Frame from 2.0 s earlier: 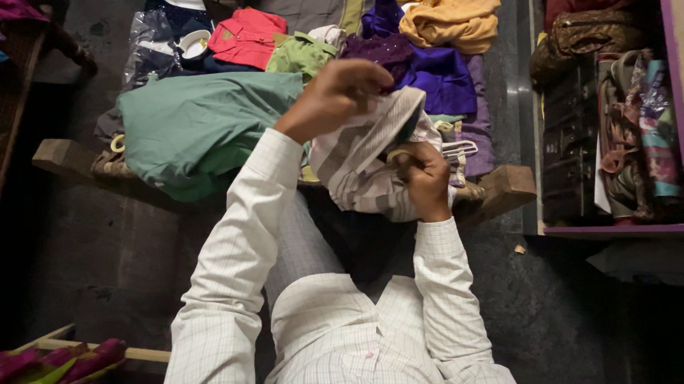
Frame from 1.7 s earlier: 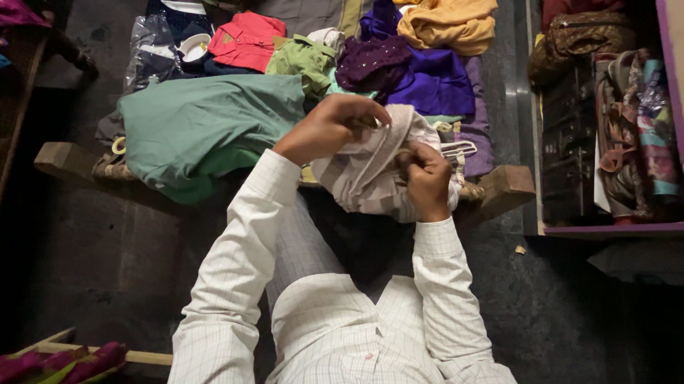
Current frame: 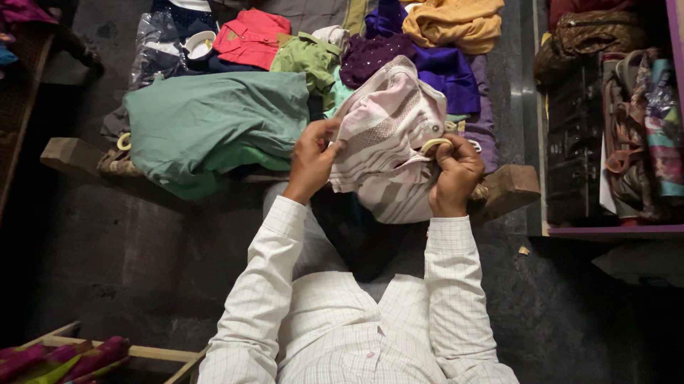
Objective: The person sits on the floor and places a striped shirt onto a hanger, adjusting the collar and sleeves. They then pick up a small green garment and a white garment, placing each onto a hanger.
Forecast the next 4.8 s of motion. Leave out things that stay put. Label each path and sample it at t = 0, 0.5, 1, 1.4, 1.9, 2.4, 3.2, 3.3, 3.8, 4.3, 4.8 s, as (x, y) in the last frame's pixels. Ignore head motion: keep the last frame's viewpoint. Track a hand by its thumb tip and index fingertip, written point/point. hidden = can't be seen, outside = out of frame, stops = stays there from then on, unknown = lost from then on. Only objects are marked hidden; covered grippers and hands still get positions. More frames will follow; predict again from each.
pink and grey striped shirt: (388, 141) (393, 140) (404, 152) (395, 150) (389, 146) (388, 141) (370, 153) (369, 152) (363, 150) (364, 145) (374, 140)
cream plastic hanger: (431, 146) (441, 142) (448, 142) (454, 143) (441, 141) (398, 149) (356, 145) (355, 144) (343, 134) (333, 122) (317, 107)
left hand: (342, 140)/(338, 128) (341, 141)/(339, 141) (321, 191)/(326, 184) (322, 179)/(319, 171) (337, 155)/(336, 154) (385, 158)/(391, 134) (347, 145)/(349, 136) (346, 145)/(350, 136) (334, 134)/(335, 130) (325, 122)/(327, 118) (308, 103)/(309, 99)
right hand: (440, 141)/(441, 135) (451, 139)/(452, 133) (458, 151)/(457, 135) (462, 141)/(464, 133) (455, 135)/(453, 134) (407, 163)/(399, 143) (419, 157)/(415, 149) (411, 158)/(406, 152) (402, 163)/(403, 158) (438, 138)/(434, 136) (462, 156)/(459, 159)

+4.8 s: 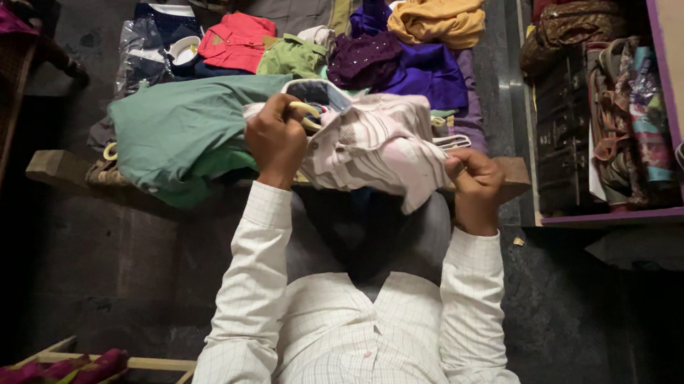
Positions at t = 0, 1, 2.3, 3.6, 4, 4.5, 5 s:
pink and grey striped shirt: (366, 144) (373, 150) (416, 91) (354, 128) (368, 141) (382, 136) (359, 138)
cream plastic hanger: (307, 113) (320, 123) (355, 68) (303, 58) (316, 60) (333, 64) (383, 96)
left hand: (298, 108)/(299, 105) (311, 119)/(313, 115) (338, 66)/(336, 62) (295, 65)/(300, 45) (277, 60)/(281, 41) (319, 55)/(322, 40) (374, 88)/(371, 85)
right hand: (453, 157)/(450, 160) (451, 161)/(454, 155) (542, 96)/(541, 87) (458, 183)/(418, 168) (496, 164)/(463, 144) (465, 171)/(451, 163) (415, 132)/(423, 118)

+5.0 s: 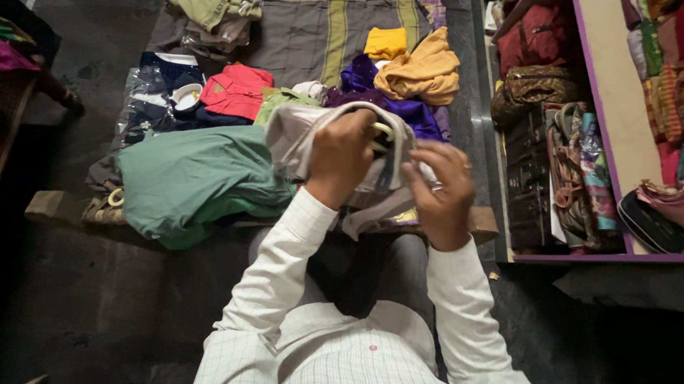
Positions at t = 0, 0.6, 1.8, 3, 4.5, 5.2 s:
pink and grey striped shirt: (358, 171) (329, 174) (361, 151) (398, 125) (392, 148) (393, 145)
cream plastic hanger: (381, 135) (391, 149) (432, 114) (485, 87) (458, 99) (465, 105)
left hand: (372, 129)/(370, 126) (386, 149)/(380, 148) (306, 100)/(303, 91) (297, 147)/(311, 134) (302, 195)/(299, 190) (343, 134)/(338, 108)
right hand: (408, 168)/(415, 156) (400, 159)/(394, 145) (469, 109)/(458, 104) (528, 46)/(518, 60) (494, 78)/(488, 83) (491, 81)/(489, 85)

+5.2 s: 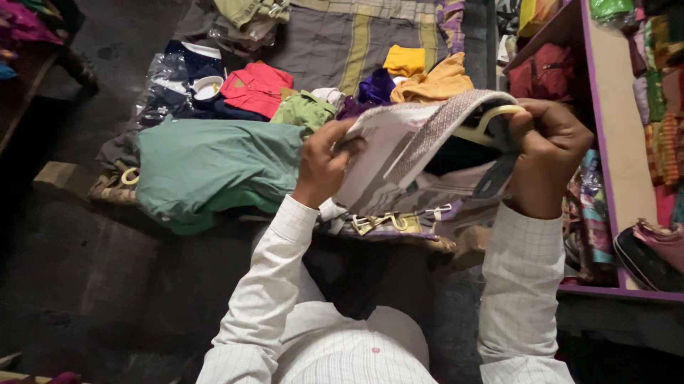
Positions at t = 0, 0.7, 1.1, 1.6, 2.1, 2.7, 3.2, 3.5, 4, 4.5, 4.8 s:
pink and grey striped shirt: (411, 158) (388, 173) (405, 183) (399, 188) (401, 190) (396, 192) (398, 199) (402, 200) (403, 202) (398, 201) (406, 198)
cream plastic hanger: (486, 126) (440, 142) (436, 148) (398, 148) (393, 154) (396, 160) (392, 165) (398, 167) (399, 171) (405, 169) (403, 167)
left hand: (362, 143)/(360, 116) (351, 132)/(350, 114) (404, 174)/(390, 130) (371, 157)/(353, 149) (367, 161)/(348, 148) (368, 165)/(350, 148) (363, 168)/(347, 150) (367, 171)/(353, 153) (369, 167)/(352, 160) (387, 145)/(364, 154) (395, 155)/(373, 151)
right hand: (515, 106)/(512, 110) (465, 135)/(460, 124) (458, 139)/(455, 132) (474, 186)/(487, 157) (500, 180)/(503, 179) (448, 193)/(455, 158) (482, 182)/(467, 174) (493, 175)/(480, 182) (483, 191)/(482, 180) (471, 200)/(472, 184) (473, 196)/(477, 184)

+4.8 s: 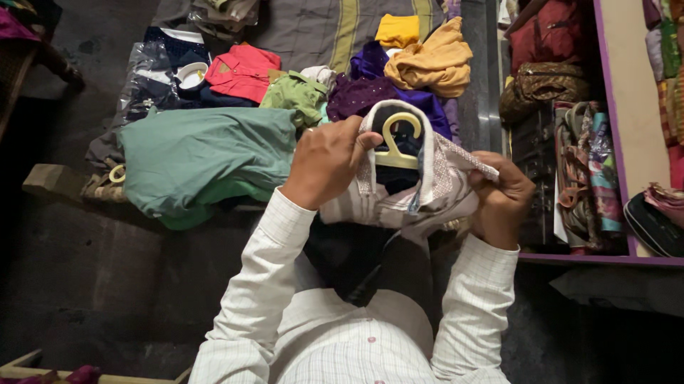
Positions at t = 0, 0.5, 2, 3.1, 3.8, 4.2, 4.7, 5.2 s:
pink and grey striped shirt: (398, 181) (401, 186) (376, 185) (372, 178) (376, 184) (376, 180) (379, 195) (381, 197)
cream plastic hanger: (393, 148) (394, 155) (363, 142) (361, 141) (375, 151) (378, 153) (383, 159) (382, 164)
left hand: (382, 137)/(359, 134) (389, 152)/(373, 122) (348, 129)/(348, 124) (353, 132)/(348, 129) (370, 140)/(365, 132) (374, 140)/(369, 133) (349, 159)/(330, 130) (344, 161)/(338, 146)
right hand: (471, 174)/(475, 161) (462, 178)/(471, 162) (462, 203)/(462, 185) (429, 184)/(428, 141) (420, 183)/(422, 161) (415, 188)/(418, 157) (437, 180)/(433, 163) (435, 188)/(433, 171)

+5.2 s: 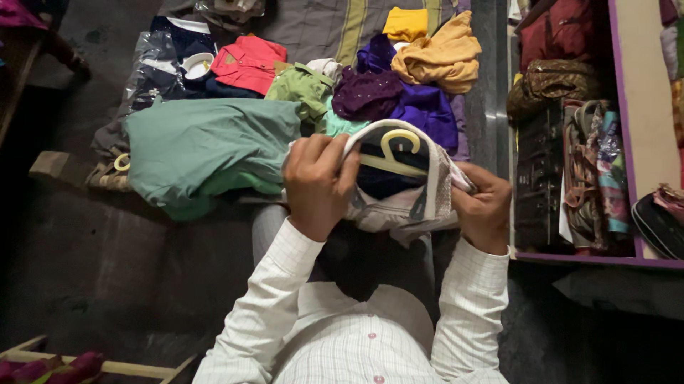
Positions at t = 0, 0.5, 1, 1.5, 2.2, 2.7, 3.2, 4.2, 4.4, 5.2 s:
pink and grey striped shirt: (390, 190) (398, 192) (410, 188) (386, 203) (359, 198) (359, 180) (344, 183) (370, 257) (380, 285) (381, 319)
cream plastic hanger: (392, 157) (418, 159) (429, 160) (409, 179) (395, 168) (397, 150) (386, 164) (390, 242) (397, 253) (398, 308)
wooden stool: hidden hidden hidden hidden (267, 354) (273, 334) (280, 334) hidden hidden hidden
left hand: (355, 152)/(349, 137) (401, 160)/(396, 146) (347, 157)/(349, 123) (315, 182)/(310, 159) (272, 367)/(270, 357) (286, 352)/(284, 339) (285, 355)/(282, 329) (311, 281)/(292, 266) (348, 306)/(322, 280) (364, 321)/(360, 307)
right hand: (445, 183)/(443, 166) (463, 187)/(465, 174) (481, 188)/(481, 175) (460, 197)/(460, 182) (437, 190)/(441, 182) (438, 177)/(443, 169) (426, 190)/(433, 184) (449, 271)/(451, 259) (458, 286)/(460, 273) (462, 319)/(461, 302)

